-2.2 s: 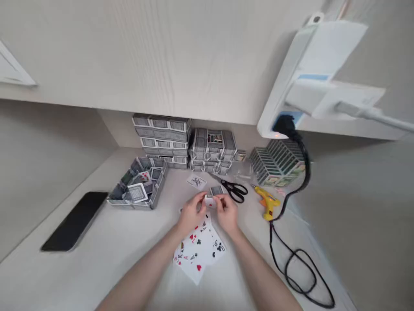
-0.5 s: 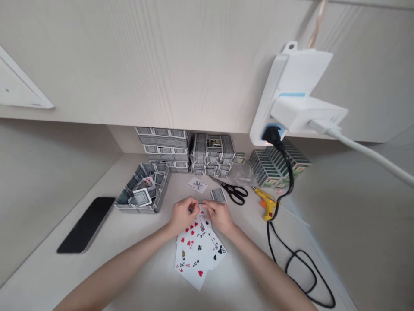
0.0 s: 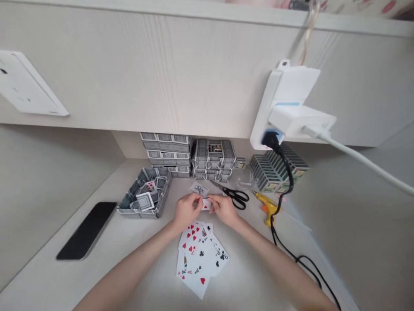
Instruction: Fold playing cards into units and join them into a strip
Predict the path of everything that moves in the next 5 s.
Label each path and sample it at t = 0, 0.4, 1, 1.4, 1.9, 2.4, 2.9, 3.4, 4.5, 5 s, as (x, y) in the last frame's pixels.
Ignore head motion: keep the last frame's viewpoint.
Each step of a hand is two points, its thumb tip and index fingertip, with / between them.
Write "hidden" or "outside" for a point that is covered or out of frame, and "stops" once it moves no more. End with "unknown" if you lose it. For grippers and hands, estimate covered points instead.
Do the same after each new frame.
left hand: (200, 201)/(201, 201) (200, 199)/(202, 198) (204, 198)/(208, 190) (204, 197)/(207, 194) (204, 201)/(207, 202) (207, 204)/(208, 195) (206, 210)/(207, 199) (203, 209)/(208, 201) (203, 213)/(209, 203) (204, 210)/(206, 198)
right hand: (211, 200)/(204, 200) (211, 200)/(205, 201) (207, 196)/(208, 201) (210, 197)/(211, 207) (208, 196)/(208, 204) (210, 197)/(210, 199) (211, 200)/(208, 204) (207, 205)/(207, 208) (208, 207)/(211, 209) (206, 206)/(209, 205)

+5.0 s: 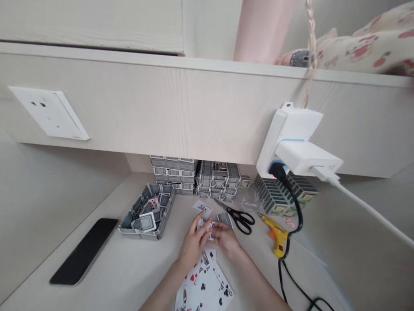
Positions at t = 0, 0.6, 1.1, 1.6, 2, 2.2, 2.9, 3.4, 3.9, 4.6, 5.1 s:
left hand: (208, 234)/(210, 220) (208, 227)/(203, 233) (203, 224)/(204, 219) (205, 221)/(206, 221) (204, 221)/(206, 223) (206, 222)/(207, 225) (206, 225)/(207, 226) (207, 224)/(208, 225) (207, 223)/(208, 224) (207, 226)/(207, 225) (206, 226)/(208, 228)
right hand: (210, 230)/(214, 228) (209, 233)/(210, 231) (207, 232)/(207, 238) (215, 227)/(214, 223) (214, 227)/(212, 226) (216, 226)/(212, 227) (215, 226)/(213, 227) (215, 226)/(214, 226) (216, 225)/(215, 227) stops

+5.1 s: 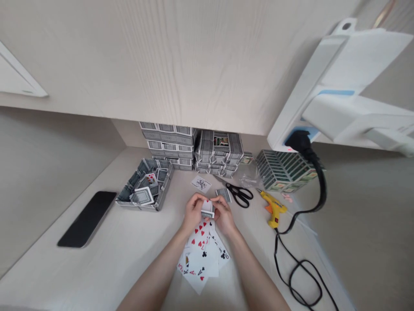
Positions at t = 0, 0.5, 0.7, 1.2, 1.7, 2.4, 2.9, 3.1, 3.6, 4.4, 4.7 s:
folded red-heart playing card: (208, 209) (205, 214) (205, 215) (203, 210) (203, 213) (203, 212) (200, 212) (199, 212) (203, 211) stops
right hand: (213, 204)/(214, 202) (208, 204)/(203, 214) (209, 205)/(205, 214) (210, 205)/(202, 210) (205, 206)/(198, 206) (207, 205)/(201, 209) (203, 208)/(199, 208) (203, 207)/(198, 209) (206, 205)/(203, 215) (206, 206)/(202, 206) (207, 207)/(201, 203)

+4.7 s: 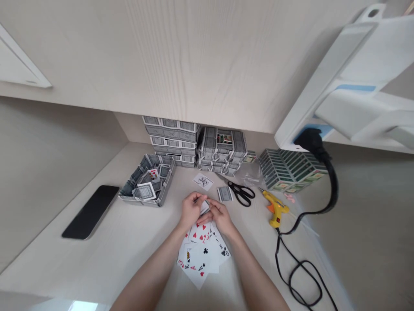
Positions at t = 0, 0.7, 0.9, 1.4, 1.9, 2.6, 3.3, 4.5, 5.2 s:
folded red-heart playing card: (204, 207) (212, 202) (211, 203) (212, 202) (211, 203) (211, 207) (210, 206) stops
right hand: (208, 204)/(202, 200) (217, 200)/(216, 200) (215, 200)/(216, 201) (218, 199)/(216, 200) (218, 199)/(217, 202) (215, 200)/(217, 202) (214, 201)/(212, 203) (216, 198)/(215, 201) (217, 199)/(215, 199)

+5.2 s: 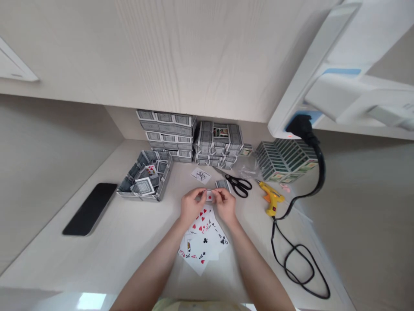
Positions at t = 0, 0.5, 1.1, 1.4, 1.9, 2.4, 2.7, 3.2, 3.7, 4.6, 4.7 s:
folded red-heart playing card: (210, 196) (212, 196) (208, 195) (208, 193) (207, 201) (207, 200) (218, 189) (211, 193) stops
second folded playing card: hidden hidden hidden hidden hidden (194, 184) (205, 186) (204, 196) hidden hidden hidden
left hand: (206, 194)/(207, 191) (205, 195)/(209, 191) (205, 192)/(207, 186) (201, 190)/(205, 186) (204, 195)/(212, 191) (190, 183)/(189, 180) (205, 193)/(201, 189) (212, 203)/(205, 202) (203, 205)/(203, 204) stops
right hand: (215, 192)/(213, 192) (217, 191)/(215, 191) (213, 193)/(213, 198) (215, 191)/(208, 197) (208, 199)/(204, 195) (210, 197)/(204, 196) (223, 185)/(215, 187) (213, 191)/(210, 188) (212, 194)/(209, 189) stops

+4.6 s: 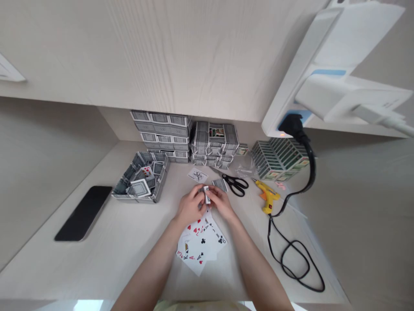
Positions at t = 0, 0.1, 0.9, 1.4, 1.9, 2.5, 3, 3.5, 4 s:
left hand: (203, 205)/(203, 206) (204, 205)/(203, 205) (207, 204)/(210, 197) (208, 203)/(210, 205) (211, 207)/(208, 209) (207, 212)/(203, 214) (214, 210)/(211, 191) stops

